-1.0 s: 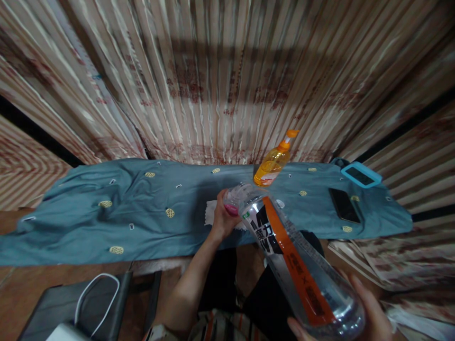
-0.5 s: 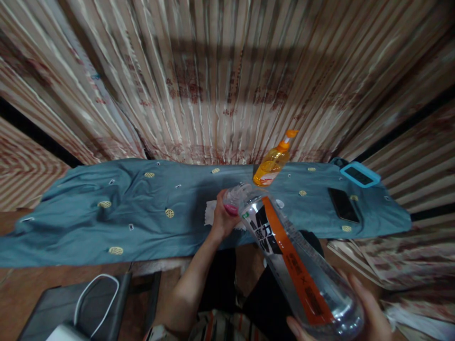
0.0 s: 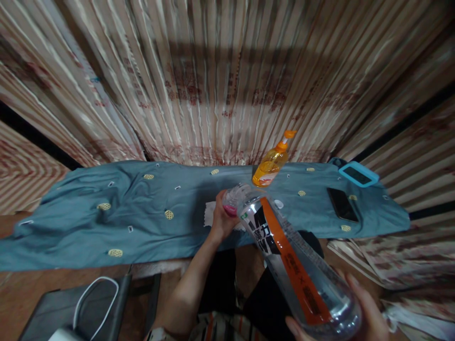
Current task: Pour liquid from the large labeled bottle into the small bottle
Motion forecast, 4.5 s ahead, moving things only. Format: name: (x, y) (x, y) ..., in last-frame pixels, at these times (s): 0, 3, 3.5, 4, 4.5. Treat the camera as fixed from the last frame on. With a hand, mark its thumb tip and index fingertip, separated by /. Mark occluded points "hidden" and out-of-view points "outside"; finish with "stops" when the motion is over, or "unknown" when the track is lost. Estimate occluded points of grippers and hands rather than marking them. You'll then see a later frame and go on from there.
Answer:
large clear bottle with orange and black label: (294, 263) (285, 264) (284, 264) (286, 262) (294, 254)
right hand: (292, 308)/(342, 276) (284, 309)/(338, 281) (279, 305)/(342, 278) (284, 305)/(333, 277) (294, 296)/(329, 271)

